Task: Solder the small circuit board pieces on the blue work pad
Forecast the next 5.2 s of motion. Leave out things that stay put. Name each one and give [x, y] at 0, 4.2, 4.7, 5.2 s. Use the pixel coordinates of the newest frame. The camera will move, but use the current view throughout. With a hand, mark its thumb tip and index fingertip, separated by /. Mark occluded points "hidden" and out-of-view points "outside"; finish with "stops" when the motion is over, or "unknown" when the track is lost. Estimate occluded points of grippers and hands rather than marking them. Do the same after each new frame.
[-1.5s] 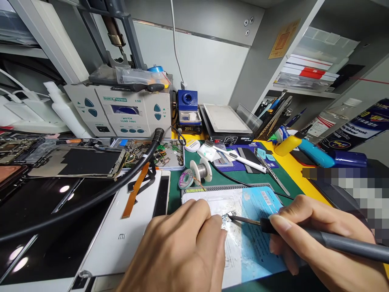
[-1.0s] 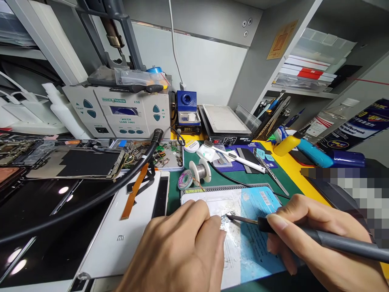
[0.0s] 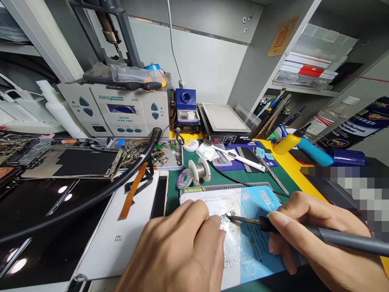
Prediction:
black and grey soldering iron: [315, 234] [306, 264] [307, 265] [308, 261]
left hand: [214, 232]/[217, 247] [212, 229]/[214, 239] [212, 232]/[217, 237] [212, 232]/[217, 237]
right hand: [264, 214]/[282, 240] [275, 240]/[276, 248] stops

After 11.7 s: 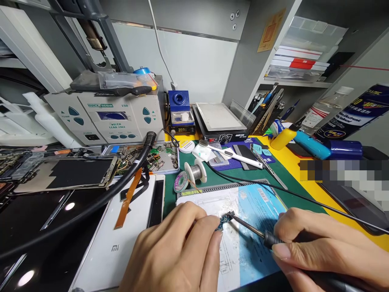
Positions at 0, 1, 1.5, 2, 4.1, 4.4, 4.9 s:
black and grey soldering iron: [316, 269] [315, 189] [316, 202] [317, 225] [316, 218] [318, 213] [321, 197]
right hand: [281, 248]/[277, 259] [282, 183]/[292, 200] [285, 203]/[282, 202] [278, 222]/[285, 222] [277, 214]/[275, 209] [281, 209]/[280, 205] [285, 191]/[281, 191]

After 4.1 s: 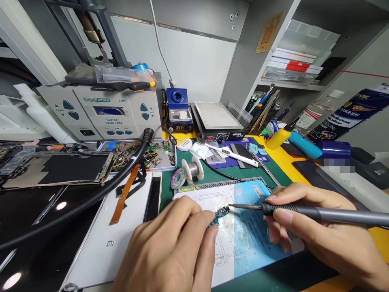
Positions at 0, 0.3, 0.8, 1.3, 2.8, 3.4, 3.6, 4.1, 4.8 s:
black and grey soldering iron: [307, 213] [309, 207] [311, 192] [294, 157] [292, 213] [289, 214] [289, 214] stops
right hand: [270, 209]/[269, 204] [275, 204]/[274, 200] [279, 186]/[275, 187] [264, 167]/[274, 180] [253, 209]/[261, 215] [249, 210]/[256, 213] [247, 211]/[253, 214] [249, 208]/[256, 217] [246, 211]/[255, 215]

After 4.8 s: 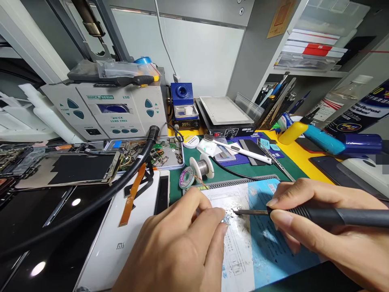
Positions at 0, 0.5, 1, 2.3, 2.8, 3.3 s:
black and grey soldering iron: [317, 216] [317, 216] [318, 218] [337, 226] [340, 234] [320, 205]
right hand: [265, 214]/[276, 218] [267, 219]/[276, 218] [265, 219]/[277, 221] [284, 216]/[297, 224] [285, 222]/[297, 232] [274, 208]/[277, 205]

